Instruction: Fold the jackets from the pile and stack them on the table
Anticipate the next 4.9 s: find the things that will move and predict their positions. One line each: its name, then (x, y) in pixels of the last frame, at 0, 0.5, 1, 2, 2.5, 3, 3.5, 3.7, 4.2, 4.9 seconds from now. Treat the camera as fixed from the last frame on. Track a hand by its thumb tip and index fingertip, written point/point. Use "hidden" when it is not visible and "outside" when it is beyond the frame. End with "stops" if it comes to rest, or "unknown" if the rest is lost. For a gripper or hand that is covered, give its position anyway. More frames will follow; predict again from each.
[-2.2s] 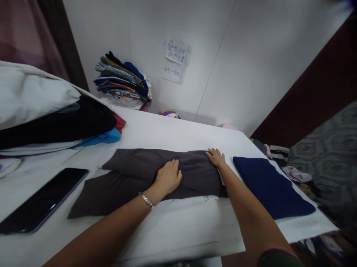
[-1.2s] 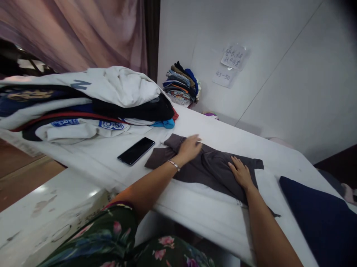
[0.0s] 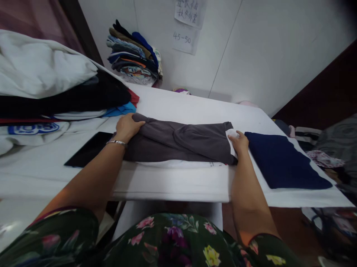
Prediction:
white jacket with dark gray sleeves and hood: (178, 142) (183, 143) (186, 143) (185, 143) (185, 144) (182, 144) (182, 144) (182, 145) (182, 145) (174, 142)
left hand: (145, 121)/(135, 115) (142, 121)/(135, 120) (137, 155)/(144, 149) (122, 150)/(118, 141) (129, 150)/(121, 150) (115, 154)/(115, 148) (110, 153)/(110, 140) (114, 148)/(118, 133) (141, 135)/(140, 128) (152, 132)/(149, 124)
right hand: (229, 136)/(236, 132) (231, 138)/(237, 136) (196, 145)/(192, 140) (173, 165)/(170, 156) (173, 166)/(168, 157) (171, 168)/(170, 162) (167, 174)/(162, 163) (167, 174)/(162, 163) (166, 174)/(161, 163) (170, 147)/(167, 140)

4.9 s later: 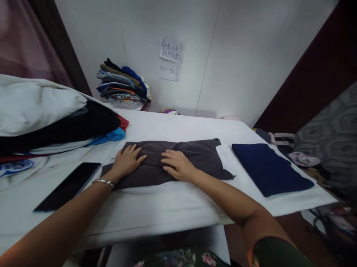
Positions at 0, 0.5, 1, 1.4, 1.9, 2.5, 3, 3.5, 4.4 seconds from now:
white jacket with dark gray sleeves and hood: (167, 163) (169, 163) (166, 161) (165, 163) (169, 162) (169, 162) (169, 163) (170, 160) (175, 165)
left hand: (144, 156)/(141, 148) (143, 146)/(141, 145) (161, 154)/(160, 147) (161, 151)/(160, 146) (185, 154)/(182, 145) stops
right hand: (164, 169)/(160, 162) (165, 163)/(166, 150) (192, 141)/(193, 134) (203, 143)/(205, 141) (212, 137)/(213, 136) (226, 156)/(227, 158) (229, 164)/(228, 166) (206, 148)/(208, 139) (184, 157)/(185, 148)

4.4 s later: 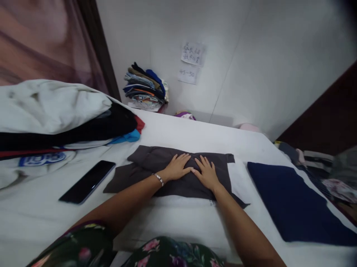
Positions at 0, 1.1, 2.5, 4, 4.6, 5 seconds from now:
white jacket with dark gray sleeves and hood: (181, 175) (182, 176) (180, 174) (190, 175) stops
left hand: (191, 168)/(191, 157) (144, 152)/(139, 159) (177, 162)/(174, 160) (207, 154)/(202, 152) (196, 159)/(192, 153) (203, 160)/(203, 156)
right hand: (192, 169)/(194, 158) (191, 170)/(194, 159) (187, 181)/(185, 168) (223, 159)/(222, 159) (227, 159)/(225, 157) (216, 168)/(213, 168)

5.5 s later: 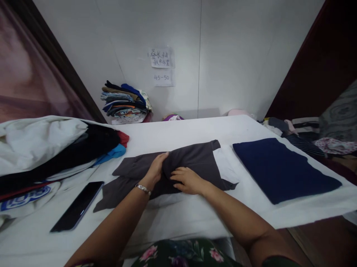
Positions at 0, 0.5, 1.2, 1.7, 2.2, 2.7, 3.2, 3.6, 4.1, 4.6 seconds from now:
white jacket with dark gray sleeves and hood: (170, 173) (171, 172) (168, 172) (166, 174) (163, 171) (161, 173) (163, 174) (163, 175) (161, 176) (166, 175)
left hand: (169, 152)/(172, 155) (170, 158)/(171, 150) (184, 161)/(180, 151) (186, 161)/(181, 151) (186, 161)/(181, 150) (186, 161)/(181, 150) (182, 162)/(183, 158) (175, 178)/(179, 175) (174, 175)/(175, 176) (168, 169)/(170, 165)
right hand: (174, 186)/(168, 181) (180, 175)/(179, 164) (183, 169)/(180, 166) (205, 151)/(209, 145) (218, 159)/(218, 152) (217, 175)/(216, 165) (210, 186)/(209, 173) (210, 190)/(206, 178) (189, 170)/(187, 162) (174, 165)/(173, 155)

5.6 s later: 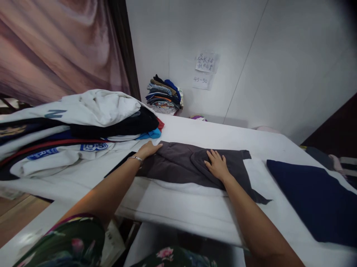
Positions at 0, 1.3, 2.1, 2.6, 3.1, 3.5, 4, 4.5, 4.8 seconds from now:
white jacket with dark gray sleeves and hood: (196, 168) (202, 163) (228, 170) (232, 168) (232, 170) (230, 172) (226, 172) stops
left hand: (163, 145)/(154, 144) (193, 127)/(189, 119) unknown
right hand: (206, 161)/(206, 152) (202, 162)/(207, 150) (265, 156)/(244, 153) (270, 163)/(252, 157) (279, 164)/(262, 161) (238, 153)/(242, 144) (239, 160)/(244, 155) (234, 150)/(239, 146) (236, 151)/(240, 149)

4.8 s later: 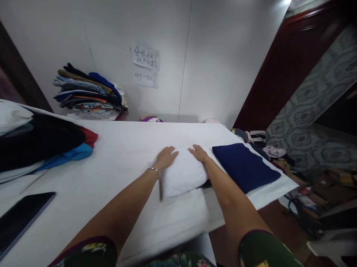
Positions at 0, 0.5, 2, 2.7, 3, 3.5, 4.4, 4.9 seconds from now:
white jacket with dark gray sleeves and hood: (184, 171) (185, 170) (185, 169) (185, 167) (184, 168) (189, 154) (211, 139) (219, 134)
left hand: (177, 151)/(175, 149) (175, 161)/(170, 151) (174, 161)/(173, 162) (174, 162)/(172, 163) (172, 161)/(171, 162) (164, 157)/(169, 159) (172, 165)/(172, 166) (175, 166)/(174, 165)
right hand: (189, 149)/(192, 145) (191, 148)/(192, 145) (215, 189)/(212, 190) (199, 169)/(191, 168) (194, 168)/(189, 168) (198, 155)/(194, 154) unknown

